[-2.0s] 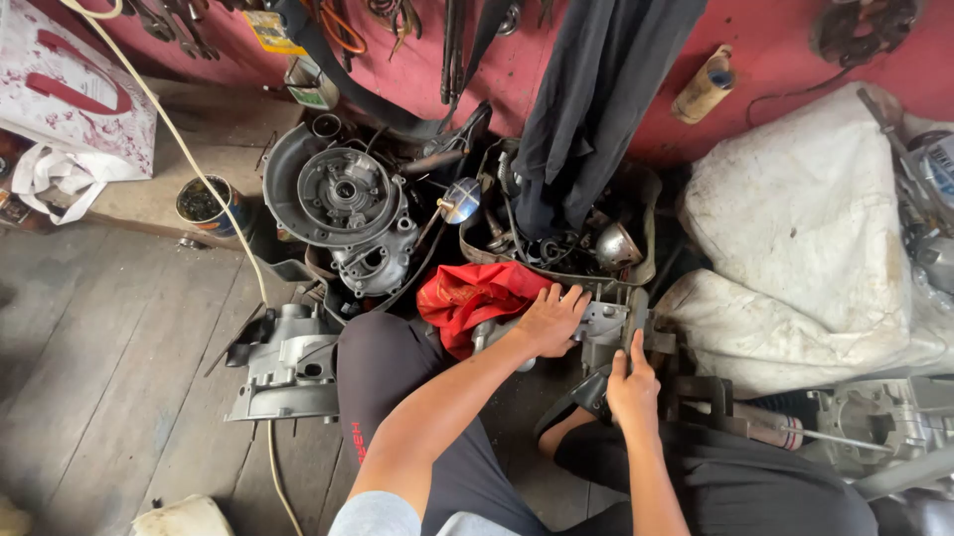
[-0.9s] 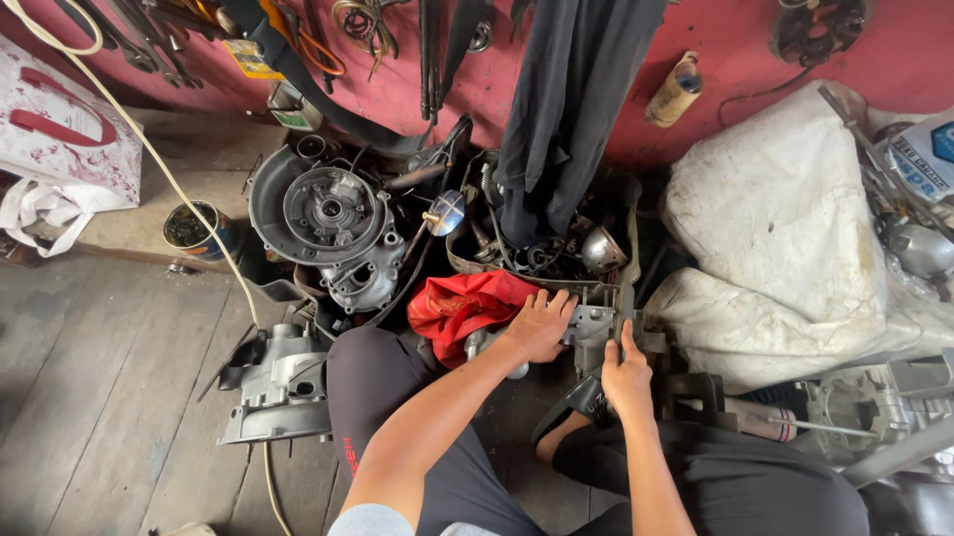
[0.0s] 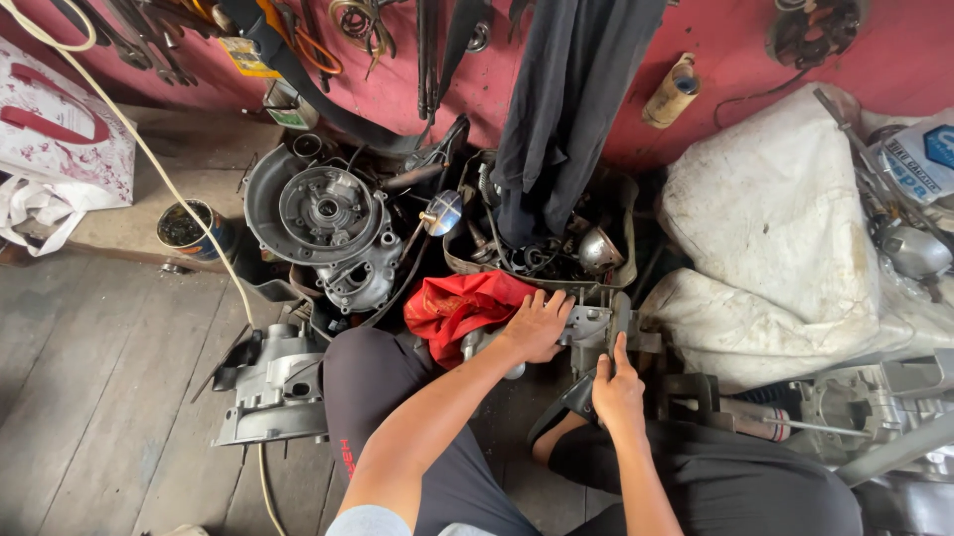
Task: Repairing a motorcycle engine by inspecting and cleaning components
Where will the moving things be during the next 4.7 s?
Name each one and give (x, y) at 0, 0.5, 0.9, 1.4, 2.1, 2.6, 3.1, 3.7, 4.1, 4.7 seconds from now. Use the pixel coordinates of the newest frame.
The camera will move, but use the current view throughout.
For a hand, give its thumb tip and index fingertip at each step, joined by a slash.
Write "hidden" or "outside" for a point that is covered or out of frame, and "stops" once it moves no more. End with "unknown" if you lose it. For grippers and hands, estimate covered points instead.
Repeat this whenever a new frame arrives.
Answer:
flat metal file: (619, 331) (619, 323) (619, 324) (621, 322) (623, 318) (622, 330) (622, 323) (621, 328) (613, 358) (616, 325)
right hand: (603, 357)/(622, 335) (608, 346)/(624, 329) (602, 348)/(620, 327) (605, 347)/(621, 326) (607, 341)/(622, 320) (605, 358)/(621, 334) (606, 348)/(621, 327) (610, 354)/(624, 336) (612, 376)/(618, 352) (599, 352)/(620, 333)

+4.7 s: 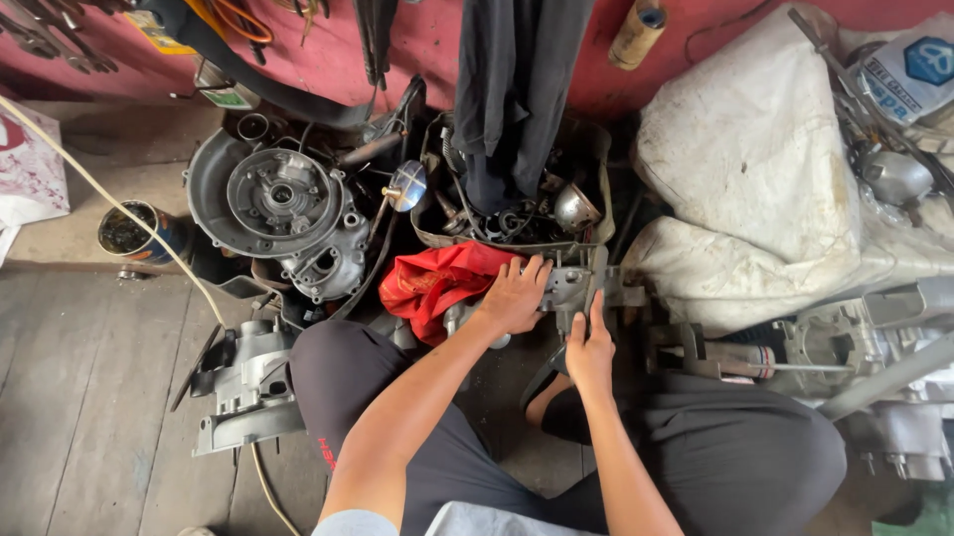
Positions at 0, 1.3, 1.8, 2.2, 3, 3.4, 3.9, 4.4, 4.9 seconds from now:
flat metal file: (595, 286) (572, 308) (577, 319) (601, 309) (606, 303) (606, 299) (617, 285) (617, 287) (610, 298)
right hand: (579, 316)/(600, 293) (551, 354)/(572, 314) (557, 366)/(579, 323) (585, 341)/(605, 316) (590, 335)/(608, 309) (597, 326)/(607, 305) (603, 309)/(614, 285) (602, 311)/(614, 288) (598, 322)/(609, 304)

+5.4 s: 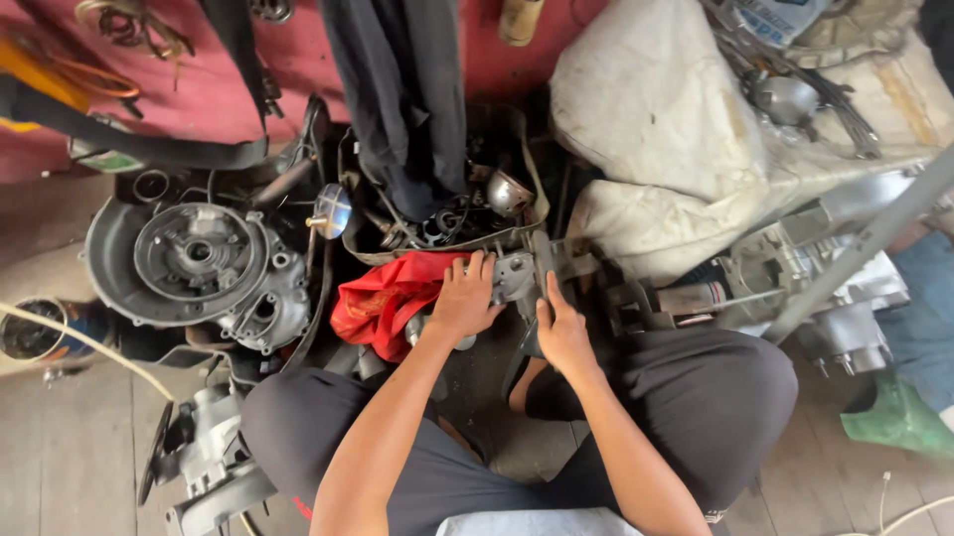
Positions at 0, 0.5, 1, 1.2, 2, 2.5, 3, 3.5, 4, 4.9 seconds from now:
right hand: (538, 304)/(545, 272) (534, 292)/(543, 263) (531, 310)/(543, 281) (534, 288)/(544, 260) (551, 294)/(561, 274) (548, 300)/(558, 277) (550, 312)/(559, 287) (548, 294)/(558, 271) stops

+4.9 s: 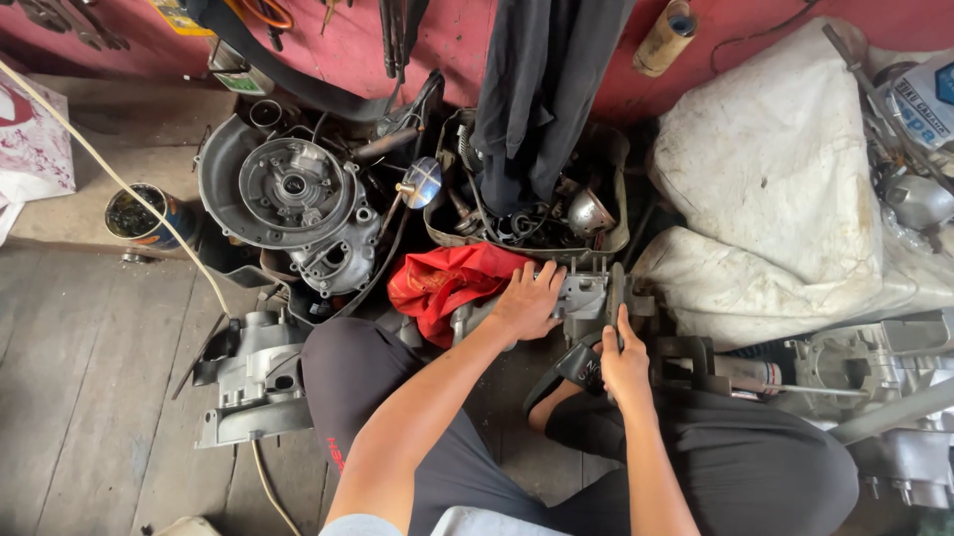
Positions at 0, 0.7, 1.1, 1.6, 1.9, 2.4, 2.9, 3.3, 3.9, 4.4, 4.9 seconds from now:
right hand: (612, 329)/(623, 310) (608, 328)/(619, 306) (600, 334)/(614, 311) (604, 322)/(617, 302) (602, 337)/(615, 313) (606, 318)/(615, 300) (605, 318)/(614, 300) (605, 314)/(614, 297) (593, 344)/(612, 318) (597, 320)/(612, 293) (598, 326)/(613, 298)

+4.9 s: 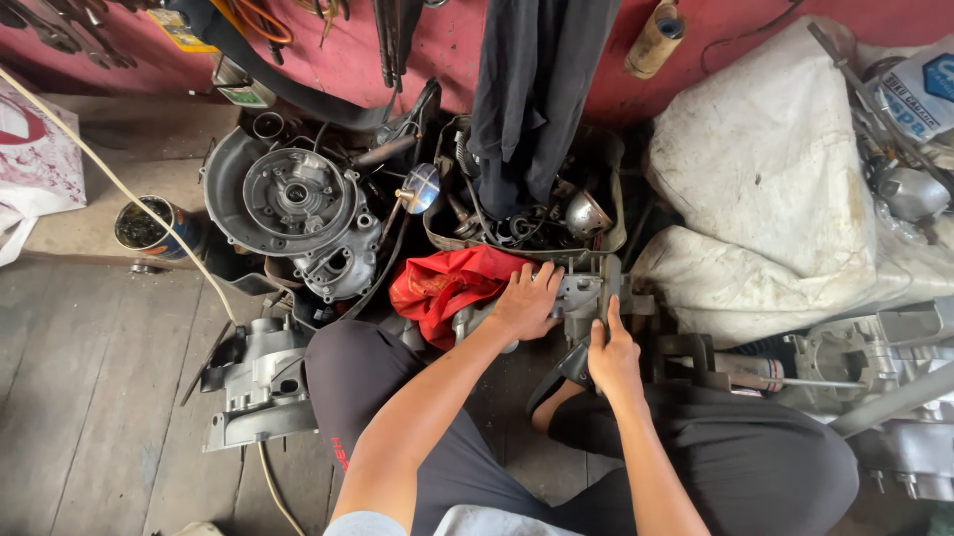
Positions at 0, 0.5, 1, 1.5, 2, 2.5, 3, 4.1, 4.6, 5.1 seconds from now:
flat metal file: (611, 293) (611, 301) (611, 289) (611, 291) (610, 314) (582, 336) (589, 281) (590, 281) (588, 296) (581, 339)
right hand: (595, 324)/(609, 297) (592, 333)/(609, 306) (597, 312)/(612, 291) (592, 318)/(608, 293) (591, 346)/(614, 314) (561, 381)/(584, 342) (572, 324)/(590, 286) (569, 325)/(591, 283) (568, 340)/(591, 300) (561, 388)/(583, 342)

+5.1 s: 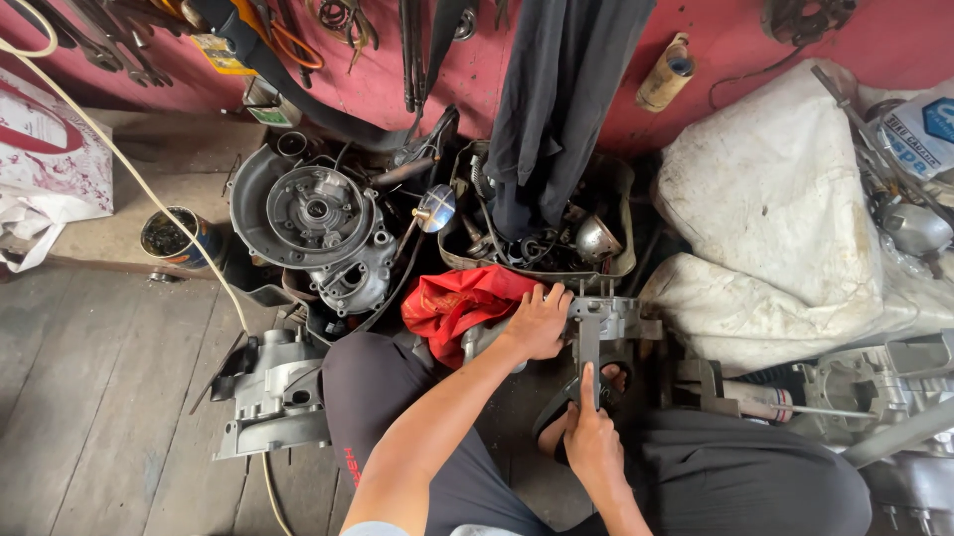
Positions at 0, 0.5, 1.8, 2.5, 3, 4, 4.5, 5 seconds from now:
flat metal file: (589, 360) (594, 363) (598, 356) (596, 342) (595, 349) (596, 294) (586, 357) (591, 308)
right hand: (568, 409)/(590, 364) (576, 412)/(595, 365) (586, 407)/(601, 360) (581, 392)/(595, 348) (581, 401)/(596, 355) (584, 339)/(597, 298) (572, 409)/(589, 362) (576, 353)/(593, 315)

